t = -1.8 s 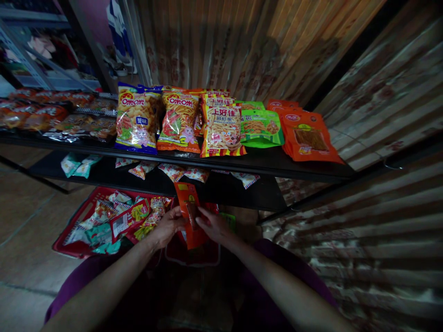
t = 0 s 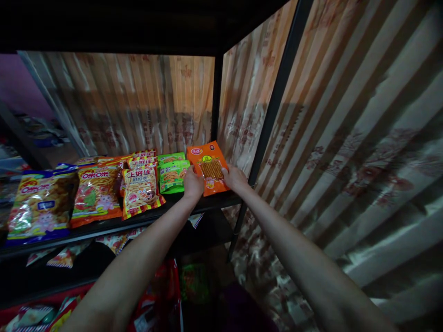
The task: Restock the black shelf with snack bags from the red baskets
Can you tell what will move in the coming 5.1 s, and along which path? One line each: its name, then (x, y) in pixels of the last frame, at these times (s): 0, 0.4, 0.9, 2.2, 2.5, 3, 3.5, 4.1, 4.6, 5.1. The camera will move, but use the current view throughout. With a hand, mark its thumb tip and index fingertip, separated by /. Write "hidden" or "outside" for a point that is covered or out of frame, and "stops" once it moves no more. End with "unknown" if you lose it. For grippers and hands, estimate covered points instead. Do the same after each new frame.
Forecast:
left hand: (201, 177)/(197, 166) (202, 179)/(202, 173) (216, 188)/(206, 177) (212, 186)/(203, 176) (212, 185)/(203, 178) (218, 187)/(206, 178) (219, 186)/(201, 175) (211, 176)/(197, 172) (209, 173)/(199, 173) (208, 174)/(200, 173)

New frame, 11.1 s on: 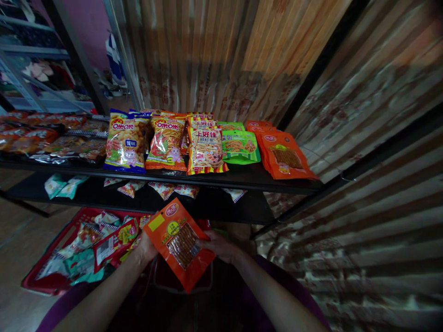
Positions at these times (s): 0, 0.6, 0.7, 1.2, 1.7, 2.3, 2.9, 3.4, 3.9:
orange snack stick bag: (180, 243) (180, 239) (180, 237) (180, 234) (181, 234) (185, 231) (182, 226) (182, 226) (189, 228)
left hand: (161, 215)/(169, 214) (146, 214)/(164, 211) (144, 214)/(162, 213) (169, 227)/(170, 222) (169, 224)/(170, 222) (174, 228)/(175, 225) (172, 229)/(173, 227) (175, 228)/(177, 225) (179, 228)/(184, 229)
right hand: (196, 243)/(191, 242) (193, 239)/(190, 239) (194, 237)/(191, 238) (193, 234)/(190, 235) (193, 232)/(189, 233) (197, 228)/(192, 231) (192, 237)/(188, 229) (194, 234)/(192, 220) unknown

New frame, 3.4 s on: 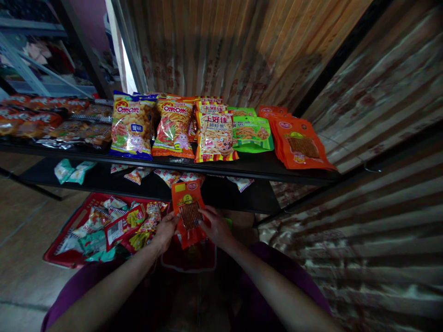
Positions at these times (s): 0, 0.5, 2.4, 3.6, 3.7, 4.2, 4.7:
orange snack stick bag: (190, 213) (197, 215) (193, 213) (196, 217) (198, 217) (201, 217) (201, 231)

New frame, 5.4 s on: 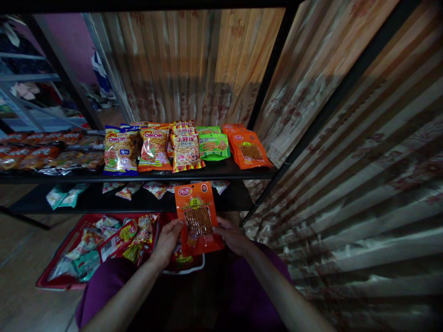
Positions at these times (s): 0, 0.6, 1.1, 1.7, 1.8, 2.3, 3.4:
orange snack stick bag: (198, 219) (212, 205) (213, 198) (212, 198) (215, 198) (239, 198) (252, 148)
left hand: (187, 221)/(189, 222) (203, 210)/(204, 206) (206, 202)/(204, 199) (202, 203)/(201, 200) (206, 206)/(204, 202) (235, 213)/(230, 203) (248, 158)/(244, 151)
right hand: (211, 229)/(203, 220) (225, 215)/(217, 206) (229, 214)/(223, 198) (228, 224)/(221, 205) (230, 224)/(225, 204) (256, 213)/(247, 204) (265, 158)/(262, 155)

